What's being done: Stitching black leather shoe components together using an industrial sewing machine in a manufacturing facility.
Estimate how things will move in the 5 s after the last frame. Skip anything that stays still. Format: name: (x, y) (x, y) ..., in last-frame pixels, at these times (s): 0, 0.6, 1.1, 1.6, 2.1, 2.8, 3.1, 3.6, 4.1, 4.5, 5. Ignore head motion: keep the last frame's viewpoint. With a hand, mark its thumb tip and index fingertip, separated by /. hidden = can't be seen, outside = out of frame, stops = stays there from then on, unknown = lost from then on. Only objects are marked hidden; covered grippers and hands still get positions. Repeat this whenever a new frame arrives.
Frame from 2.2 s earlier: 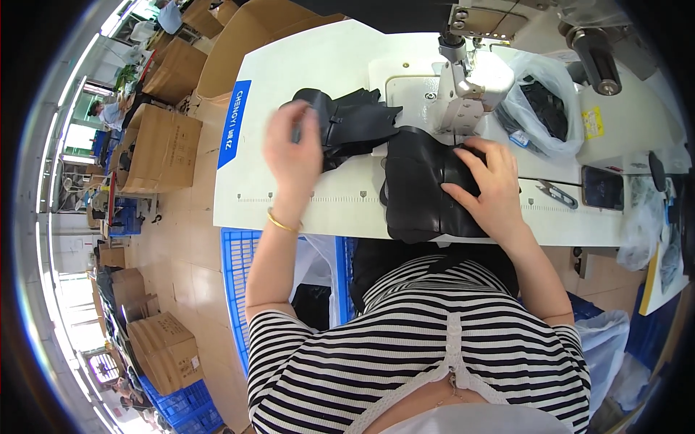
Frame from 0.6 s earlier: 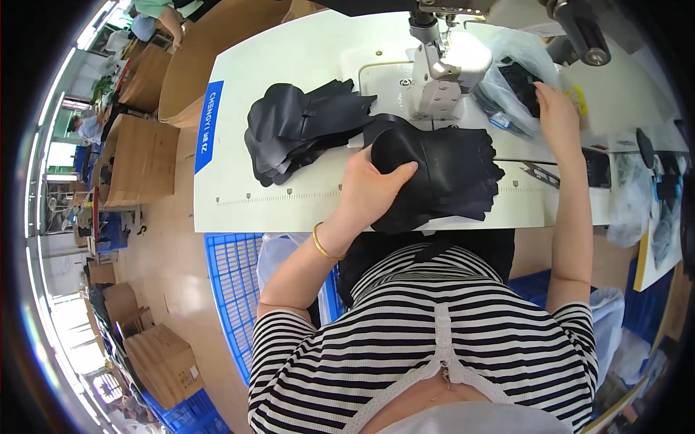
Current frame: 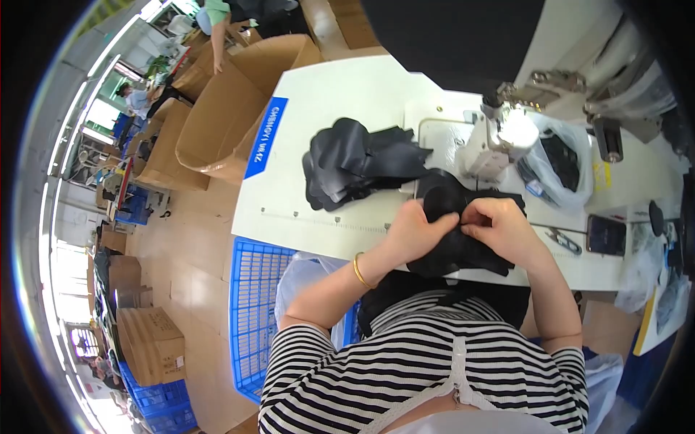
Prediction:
black leather shoe upper: (462, 222) (462, 222) (465, 222) (488, 219) (493, 222) (494, 222) (493, 222) (494, 224) (497, 213) (500, 181) (504, 147)
small black leather tab: (460, 224) (466, 214) (473, 218) (482, 224) (483, 220) (491, 224) (492, 226) (490, 226) hidden hidden hidden
left hand: (455, 219)/(452, 216) (455, 219)/(444, 211) (480, 229)/(479, 205) (478, 226)/(476, 205) (479, 205)/(480, 196) (487, 222)/(484, 205) (487, 225)/(485, 208) (484, 225)/(482, 208) (480, 212)/(477, 196) (485, 176)/(483, 158) (487, 135)/(482, 121)
right hand: (470, 231)/(472, 223) (477, 221)/(484, 215) (514, 225)/(485, 211) (500, 228)/(496, 218) (492, 233)/(496, 217) (492, 236)/(495, 220) (491, 237)/(495, 222) (509, 233)/(504, 222) (521, 222)/(511, 217) (538, 190)/(524, 185) (541, 146)/(520, 160)

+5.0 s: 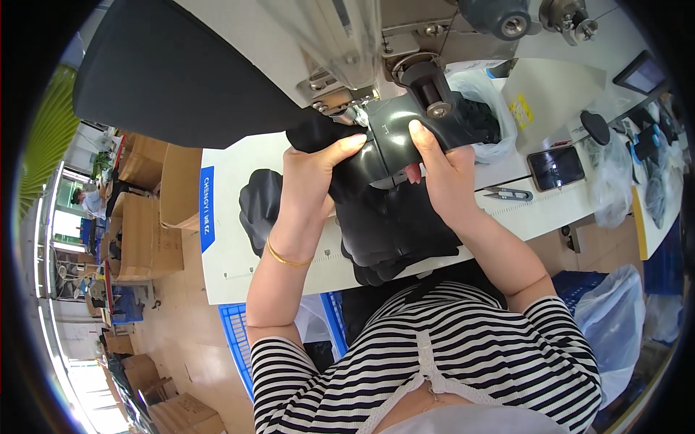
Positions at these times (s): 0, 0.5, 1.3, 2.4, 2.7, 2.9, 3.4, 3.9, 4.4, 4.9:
black leather shoe upper: (380, 143) (379, 138) (379, 137) (383, 151) (391, 192) (392, 194) (394, 198) (394, 201) (397, 203) (377, 186)
small black leather tab: hidden hidden hidden hidden (372, 199) (375, 200) (392, 202) (395, 202) (397, 204) (380, 185)
left hand: (361, 139)/(354, 128) (356, 129)/(350, 122) (358, 130)/(352, 120) (362, 160)/(357, 139) (367, 205)/(371, 184) (371, 206)/(375, 185) (387, 207)/(378, 183) (389, 206)/(381, 184) (390, 210)/(381, 189) (373, 192)/(363, 168)
right hand: (417, 124)/(405, 147) (411, 117)/(402, 116) (410, 113)/(409, 140) (417, 139)/(413, 144) (407, 198)/(405, 183) (408, 202)/(406, 186) (407, 210)/(405, 194) (407, 208)/(405, 191) (409, 209)/(407, 192) (430, 171)/(424, 169)

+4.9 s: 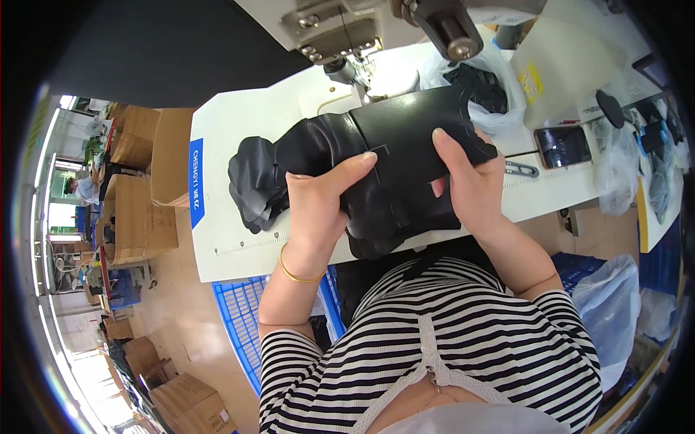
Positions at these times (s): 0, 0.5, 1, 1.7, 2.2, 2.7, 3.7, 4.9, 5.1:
black leather shoe upper: (378, 150) (372, 101) (373, 99) (372, 100) (368, 100) (305, 157) (274, 164) stops
black leather shoe upper: (400, 215) (400, 215) (400, 215) (400, 215) (400, 215) (400, 215) (396, 198) (393, 198) (391, 205)
small black leather tab: (379, 150) hidden hidden hidden hidden (297, 160) hidden (266, 161) (266, 161)
left hand: (372, 158)/(361, 131) (351, 91)/(349, 86) (353, 89)/(348, 82) (348, 87)/(346, 81) (318, 79)/(324, 72) (258, 146)/(266, 143) (371, 188)/(352, 157) (365, 186)/(368, 183) (373, 188)/(373, 185)
right hand: (436, 136)/(428, 135) (422, 72)/(411, 72) (422, 72)/(413, 74) (419, 68)/(411, 71) (423, 73)/(414, 78) (370, 161)/(368, 153) (393, 181)/(399, 168) (452, 136)/(448, 124) (408, 198)/(398, 183)

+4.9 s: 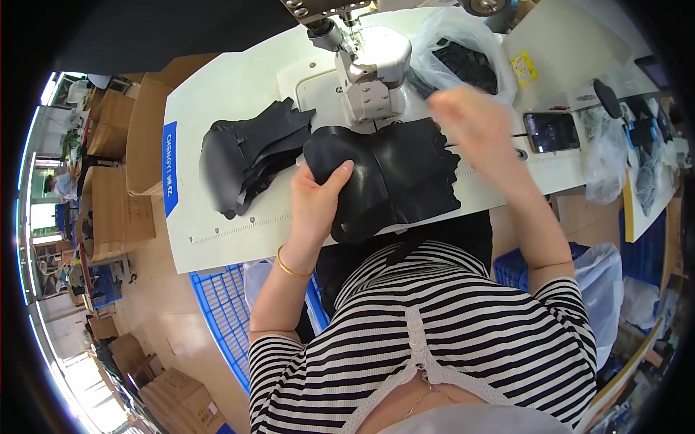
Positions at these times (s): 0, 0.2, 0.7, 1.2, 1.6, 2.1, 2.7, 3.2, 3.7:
black leather shoe upper: (380, 176) (378, 183) (370, 176) (395, 170) stops
small black leather tab: hidden (370, 162) (377, 169) (385, 177) (399, 173) (405, 174) stops
left hand: (350, 162)/(353, 159) (358, 165)/(358, 162) (360, 168)/(352, 151) (379, 182)/(368, 158) (386, 180)/(373, 155) (394, 180)/(382, 153) (397, 179)/(386, 154) (402, 178)/(393, 152) (400, 177)/(392, 153)
right hand: (445, 113)/(441, 100) (396, 176)/(386, 160) (392, 221)/(387, 211) (417, 173)/(410, 156) (411, 180)/(412, 157) (419, 177)/(415, 161) (413, 183)/(413, 162) stops

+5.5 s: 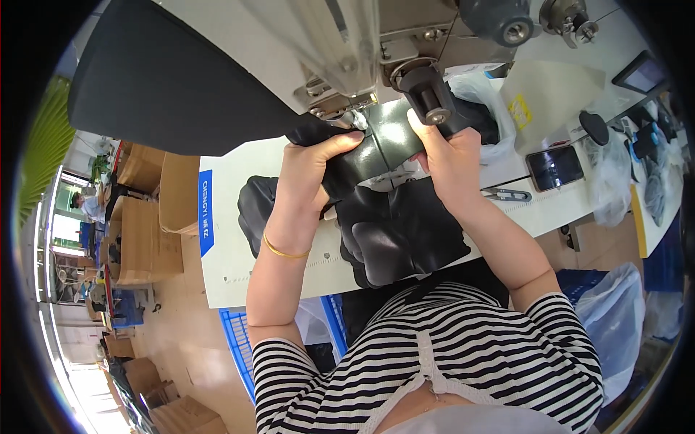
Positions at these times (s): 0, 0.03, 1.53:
right hand: (414, 112)/(413, 133) (413, 110)/(413, 132) (411, 109)/(405, 116)

